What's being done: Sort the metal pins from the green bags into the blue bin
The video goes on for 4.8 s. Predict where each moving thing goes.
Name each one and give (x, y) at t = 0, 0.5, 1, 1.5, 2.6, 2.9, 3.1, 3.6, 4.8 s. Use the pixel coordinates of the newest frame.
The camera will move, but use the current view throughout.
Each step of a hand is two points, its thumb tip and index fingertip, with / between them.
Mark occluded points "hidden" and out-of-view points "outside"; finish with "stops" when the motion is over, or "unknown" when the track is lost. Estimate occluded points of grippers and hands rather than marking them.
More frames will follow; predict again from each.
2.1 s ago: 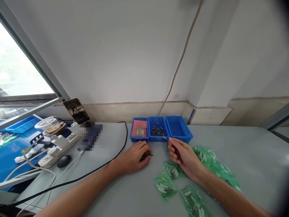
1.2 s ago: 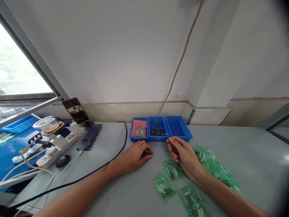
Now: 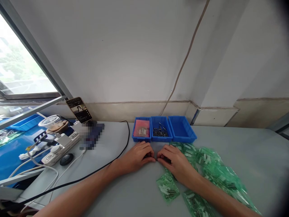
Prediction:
thin metal pin: (157, 160) (157, 159) (158, 158) (158, 158) (158, 157) (161, 151) (163, 148) (164, 145) (166, 141)
right hand: (160, 157)/(159, 160) (162, 157)/(160, 161) (163, 157)/(162, 160) (163, 158)/(162, 160) (164, 156)/(163, 160) (165, 151)/(163, 154) (168, 147)/(165, 152) (169, 146)/(166, 148) (171, 143)/(166, 145)

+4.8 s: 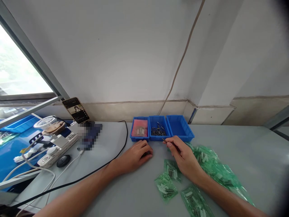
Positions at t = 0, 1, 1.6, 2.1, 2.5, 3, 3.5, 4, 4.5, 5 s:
thin metal pin: (164, 140) (164, 141) (164, 141) (163, 141) (163, 141) (164, 141) (165, 141) (166, 138) (169, 134) (165, 134)
left hand: (152, 155)/(152, 156) (146, 153)/(151, 155) (145, 152)/(148, 158) (145, 152)/(148, 158) (145, 153)/(148, 158) (145, 154)/(149, 157) (152, 157)/(149, 157) stops

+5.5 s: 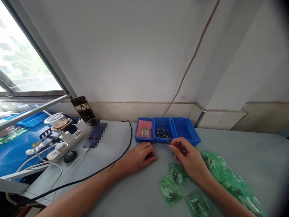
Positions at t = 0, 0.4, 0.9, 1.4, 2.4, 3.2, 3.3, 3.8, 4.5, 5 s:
thin metal pin: (168, 142) (173, 139) (173, 143) (170, 144) (168, 146) (172, 140) (171, 142) (173, 141) (170, 142) (160, 161)
right hand: (170, 144)/(172, 146) (175, 142)/(172, 145) (173, 145)/(174, 147) (172, 146)/(173, 147) (170, 147)/(172, 148) (174, 143)/(171, 145) (172, 144)/(172, 146) (175, 140)/(179, 152) (172, 142)/(170, 142) (164, 158)/(163, 160)

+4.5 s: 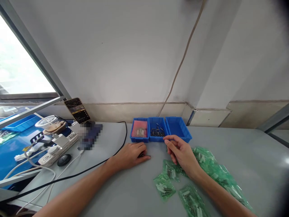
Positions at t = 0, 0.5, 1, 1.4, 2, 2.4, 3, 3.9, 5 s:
thin metal pin: (164, 139) (154, 158) (155, 159) (154, 159) (155, 156) (154, 156) (159, 145) (163, 140) (166, 140)
left hand: (149, 158)/(143, 155) (153, 159)/(149, 155) (154, 159)/(149, 156) (154, 160)/(147, 158) (151, 157)/(150, 156) (152, 156)/(150, 156) (152, 157)/(148, 154) (150, 154)/(144, 151) (151, 156)/(146, 153)
right hand: (165, 139)/(163, 140) (158, 155)/(157, 158) (157, 157)/(157, 161) (157, 157)/(156, 161) (159, 154)/(158, 158) (159, 153)/(158, 158) (165, 146)/(159, 144) (167, 142)/(163, 143) (167, 140)/(163, 144)

